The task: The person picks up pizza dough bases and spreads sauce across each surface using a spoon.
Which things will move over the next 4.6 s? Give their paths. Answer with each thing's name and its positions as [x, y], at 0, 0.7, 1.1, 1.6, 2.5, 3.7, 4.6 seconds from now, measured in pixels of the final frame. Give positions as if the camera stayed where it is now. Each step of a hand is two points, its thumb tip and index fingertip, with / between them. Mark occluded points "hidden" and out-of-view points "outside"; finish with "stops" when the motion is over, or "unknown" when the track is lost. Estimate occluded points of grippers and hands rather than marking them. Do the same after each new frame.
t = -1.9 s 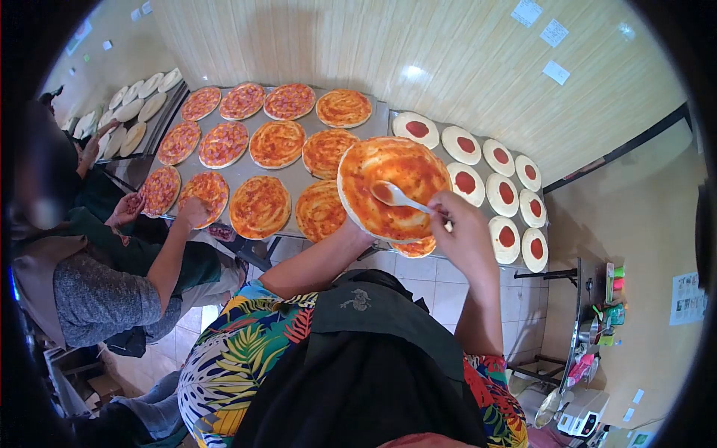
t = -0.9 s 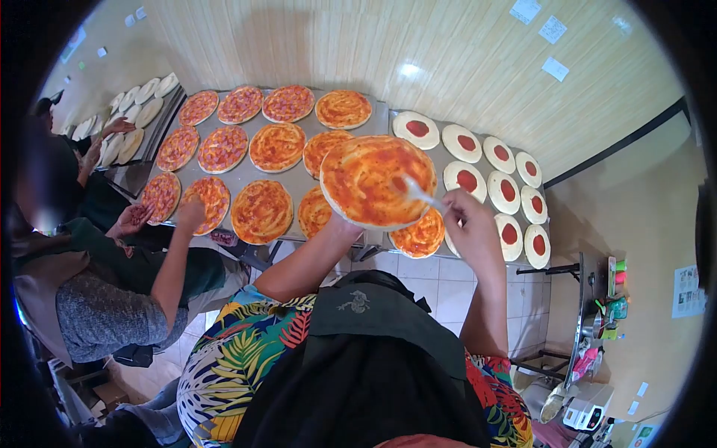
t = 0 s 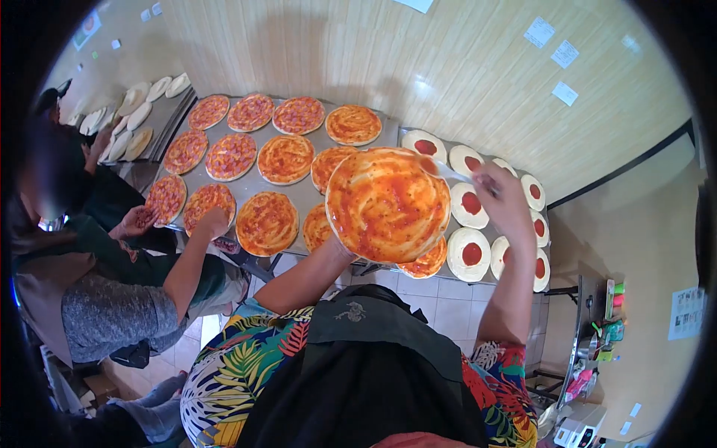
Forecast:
metal spoon: [446, 172] [420, 218] [375, 177] [381, 165] [372, 174] [417, 168] [375, 215]
round pizza base with sauce: [388, 205] [372, 190] [375, 201] [365, 197] [376, 199] stops
left hand: [363, 176]/[401, 168] [352, 171]/[390, 161] [351, 177]/[391, 166] [340, 172]/[376, 160] [358, 184]/[389, 176] [352, 180]/[390, 169] [354, 177]/[387, 167]
right hand: [474, 188]/[473, 182] [451, 229]/[449, 221] [409, 181]/[408, 175] [412, 181]/[410, 172] [406, 187]/[406, 181] [436, 183]/[438, 178] [414, 225]/[412, 216]

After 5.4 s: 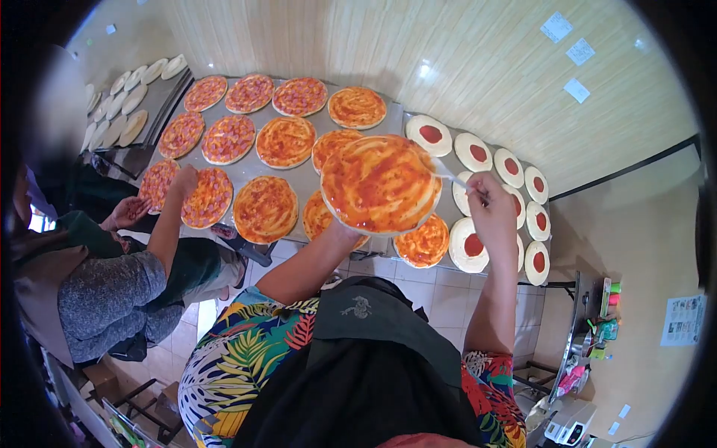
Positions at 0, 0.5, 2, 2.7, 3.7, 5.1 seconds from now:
metal spoon: [448, 176] [436, 179] [470, 174] [466, 187] [487, 164] [357, 190]
round pizza base with sauce: [381, 185] [396, 197] [427, 181] stops
round pizza base with sauce: [429, 136] [429, 136] [429, 136] [430, 135] [450, 129] [313, 194]
left hand: [358, 160]/[396, 154] [380, 166]/[417, 168] [421, 131]/[413, 141] [402, 121]/[409, 141] [450, 118]/[458, 119] [288, 180]/[319, 159]
right hand: [473, 197]/[473, 188] [468, 191]/[468, 183] [478, 187]/[478, 182] [475, 198]/[474, 196] [499, 177]/[499, 175] [386, 189]/[383, 182]

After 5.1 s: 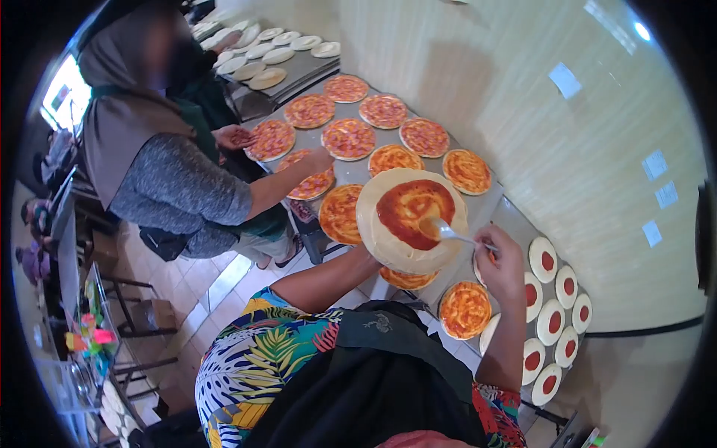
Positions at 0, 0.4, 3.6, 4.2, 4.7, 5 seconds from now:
metal spoon: [450, 234] [428, 207] [421, 175] [464, 180] [405, 198] [442, 216]
right hand: [473, 245]/[474, 239] [450, 221]/[449, 216] [452, 181]/[450, 177] [489, 196]/[488, 188] [433, 213]/[432, 208] [459, 232]/[460, 227]

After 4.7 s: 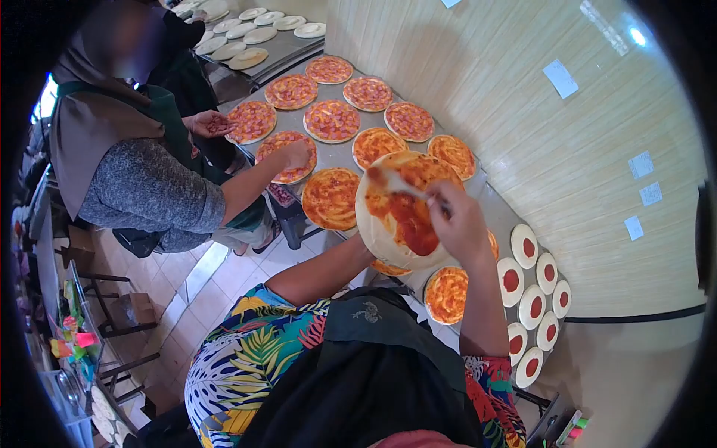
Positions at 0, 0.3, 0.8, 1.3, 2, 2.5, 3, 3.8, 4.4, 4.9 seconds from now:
metal spoon: [404, 187] [440, 206] [405, 220] [428, 225] [416, 209] [434, 232] [478, 221] [494, 220] [497, 202] [475, 207]
round pizza base with sauce: [410, 209] [408, 210] [416, 211] [405, 204] [391, 185] [399, 190] [416, 201] [421, 209] [424, 199] [410, 182]
left hand: [379, 183]/[408, 174] [389, 183]/[424, 182] [388, 188]/[421, 186] [379, 195]/[409, 177] [363, 178]/[398, 165] [383, 172]/[418, 167] [408, 180]/[441, 182] [408, 189]/[438, 190] [412, 178]/[447, 178] [400, 160]/[432, 156]
right hand: [434, 203]/[433, 198] [457, 222]/[458, 217] [439, 236]/[438, 230] [454, 236]/[454, 232] [443, 233]/[442, 227] [462, 249]/[462, 242] [493, 239]/[493, 232] [514, 235]/[515, 230] [516, 220]/[516, 215] [490, 231]/[490, 224]

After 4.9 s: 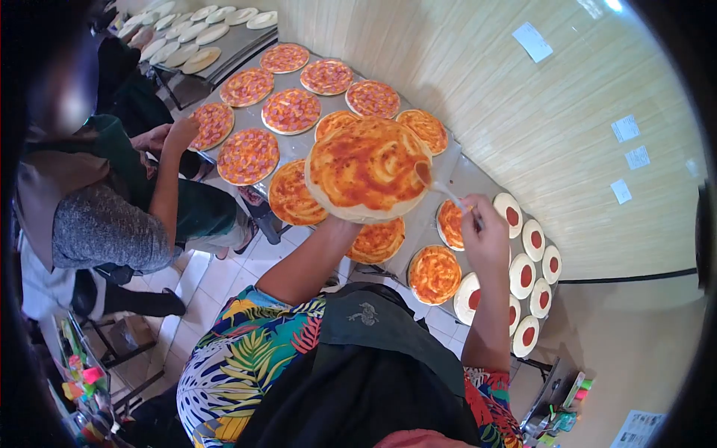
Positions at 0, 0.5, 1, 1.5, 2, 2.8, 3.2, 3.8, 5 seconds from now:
metal spoon: [443, 188] [391, 199] [372, 196] [410, 184] [399, 193] [402, 188] [398, 185] [426, 156] [417, 194]
round pizza base with sauce: [369, 169] [363, 160] [379, 175] [394, 185] [405, 190] [403, 200] hidden hidden hidden
left hand: [355, 147]/[390, 138] [349, 143]/[382, 134] [360, 152]/[393, 144] [376, 158]/[412, 154] [383, 162]/[418, 159] [390, 173]/[422, 171] unknown
right hand: [462, 213]/[462, 206] [423, 219]/[425, 210] [408, 207]/[406, 199] [439, 207]/[440, 199] [437, 204]/[437, 196] [438, 200]/[436, 191] [439, 196]/[438, 189] [449, 179]/[452, 176] [441, 208]/[441, 205]

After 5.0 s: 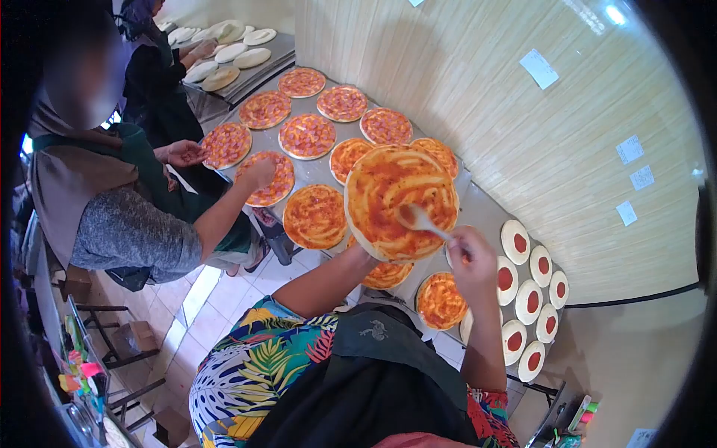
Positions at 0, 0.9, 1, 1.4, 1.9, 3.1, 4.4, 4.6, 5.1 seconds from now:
metal spoon: [428, 225] [402, 227] [385, 223] [409, 233] [403, 251] [434, 237] [426, 215] [432, 244] [405, 251]
round pizza base with sauce: hidden [382, 209] [383, 208] [376, 205] [379, 205] [378, 200] [404, 212] [408, 213] [410, 221]
right hand: [450, 239]/[450, 236] [428, 244]/[428, 236] [417, 243]/[416, 233] [435, 260]/[435, 250] [435, 276]/[434, 267] [461, 252]/[460, 245] [456, 238]/[457, 235] [460, 252]/[461, 249] [441, 262]/[443, 259]

